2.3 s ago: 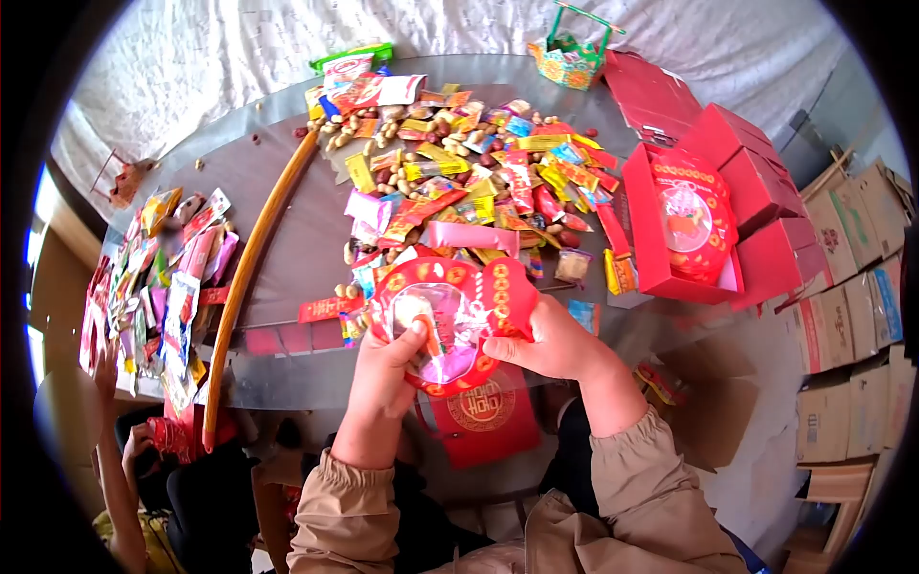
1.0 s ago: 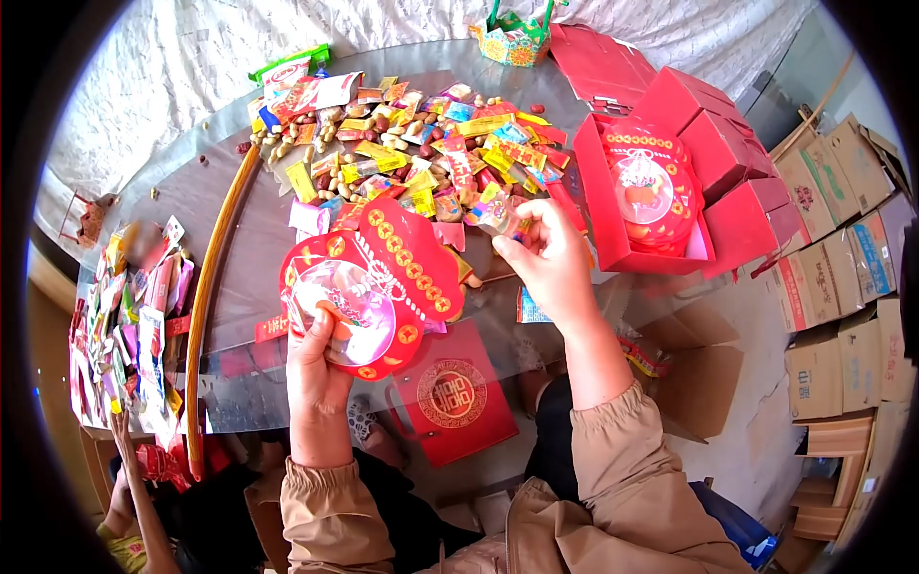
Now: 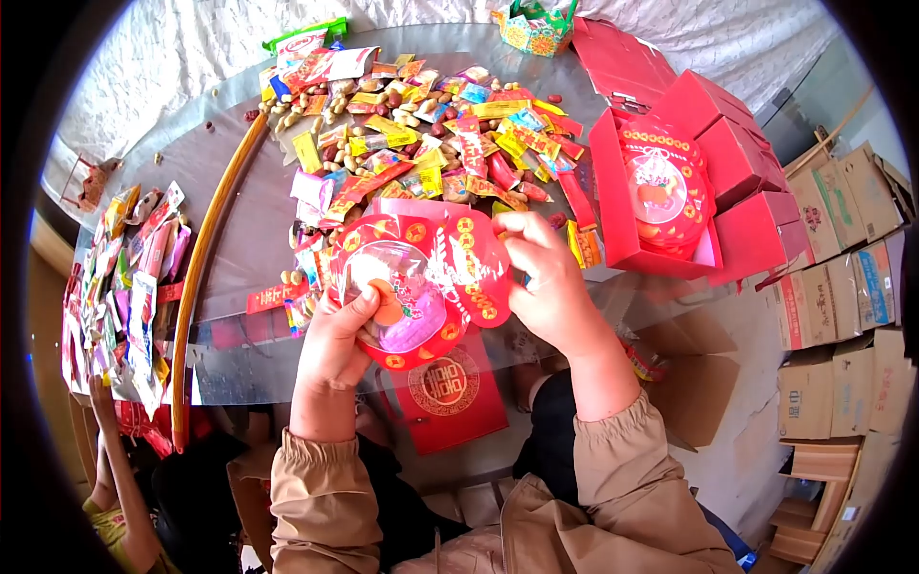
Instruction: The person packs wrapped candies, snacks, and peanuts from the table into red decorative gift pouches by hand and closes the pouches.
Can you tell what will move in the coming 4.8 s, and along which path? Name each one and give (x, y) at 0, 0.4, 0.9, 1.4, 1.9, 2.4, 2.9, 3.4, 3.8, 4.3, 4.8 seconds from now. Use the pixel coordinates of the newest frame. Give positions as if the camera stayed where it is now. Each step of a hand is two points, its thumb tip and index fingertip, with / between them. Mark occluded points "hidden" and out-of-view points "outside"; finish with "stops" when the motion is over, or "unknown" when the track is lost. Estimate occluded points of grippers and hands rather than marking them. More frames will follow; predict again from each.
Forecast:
red decorative gift pouch with clear window: (416, 284) (432, 300) (441, 303) (448, 304) (448, 306) (414, 280) (415, 277) (407, 273) (403, 271) (424, 279) (406, 265)
long red snack packet: (577, 199) (577, 199) (577, 199) (577, 199) (577, 199) (577, 199) (567, 182) (525, 247) (524, 232) (501, 225) hidden
left hand: (371, 289)/(376, 263) (383, 299)/(392, 267) (390, 302)/(401, 274) (414, 309)/(419, 287) (417, 315)/(415, 293) (366, 292)/(369, 271) (368, 288)/(372, 265) (360, 281)/(362, 257) (356, 282)/(362, 264) (382, 285)/(387, 261) (364, 280)/(371, 262)
right hand: (489, 278)/(499, 256) (488, 304)/(476, 270) (487, 302)/(487, 249) (496, 278)/(498, 259) (497, 273)/(485, 254) (544, 225)/(553, 188) (559, 207)/(571, 186) (531, 241)/(522, 224) (540, 233)/(530, 219) (502, 254)/(493, 230) (501, 235)/(501, 212)

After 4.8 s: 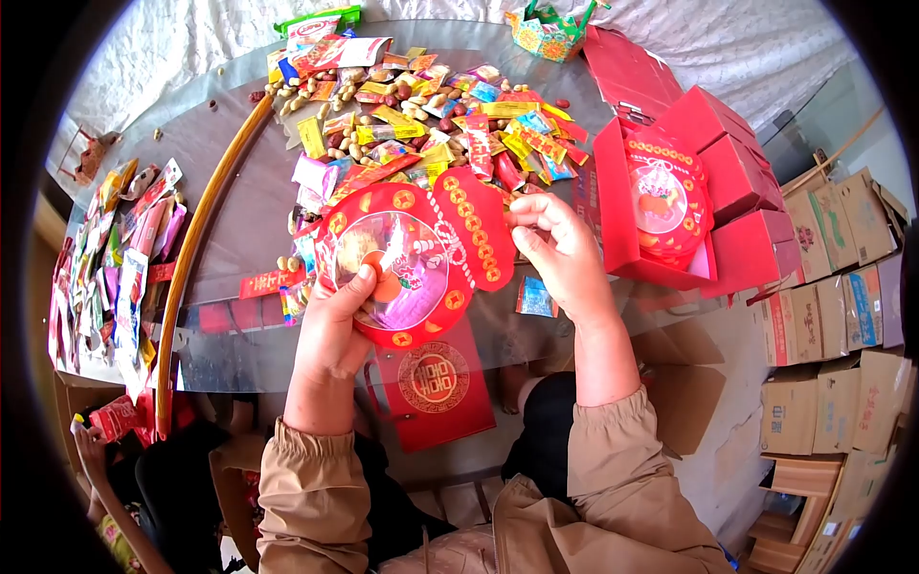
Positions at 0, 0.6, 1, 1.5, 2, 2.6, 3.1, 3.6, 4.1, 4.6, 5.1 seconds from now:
red decorative gift pouch with clear window: (411, 258) (429, 272) (430, 277) (427, 276) (296, 219) (321, 222) (337, 228) (376, 241) (389, 248) (411, 261) (410, 258)
long golden-yellow snack packet: (457, 235) (457, 235) (457, 235) (457, 235) (457, 235) (466, 233) (491, 203) (537, 199) (522, 188) (524, 213) (512, 201)
left hand: (367, 270)/(375, 253) (394, 278)/(397, 252) (404, 286)/(403, 263) (403, 282)/(400, 263) (269, 244)/(274, 234) (282, 247)/(292, 228) (294, 252)/(301, 231) (327, 255)/(332, 232) (345, 259)/(344, 234) (368, 263)/(369, 247) (372, 264)/(374, 250)
right hand: (509, 234)/(510, 211) (492, 243)/(500, 213) (482, 264)/(485, 232) (485, 253)/(490, 238) (542, 212)/(540, 198) (484, 250)/(486, 218) (528, 204)/(521, 196) (547, 209)/(554, 193) (553, 204)/(560, 183) (516, 226)/(524, 203) (507, 222)/(512, 218)

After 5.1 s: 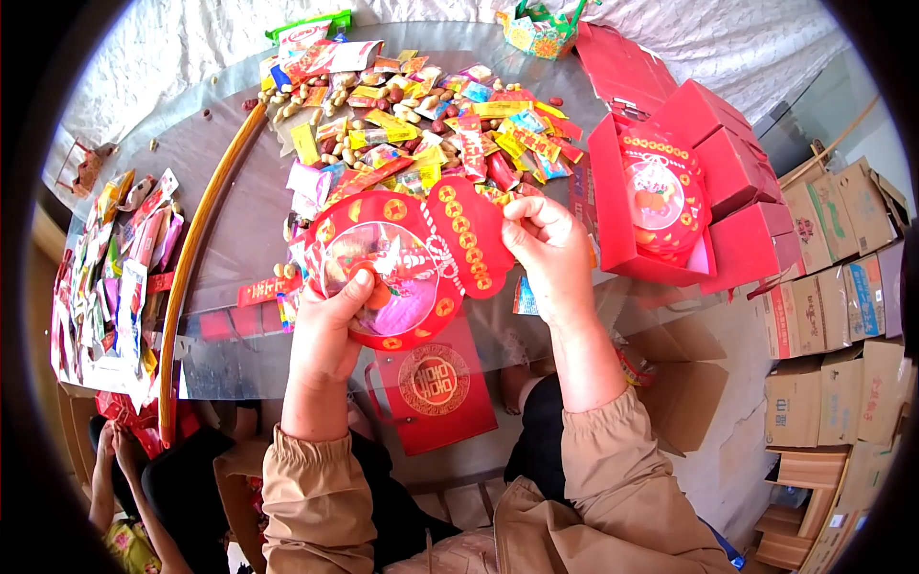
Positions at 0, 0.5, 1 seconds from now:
right hand: (500, 223)/(505, 219) (504, 216)/(507, 206) (515, 211)/(517, 202)

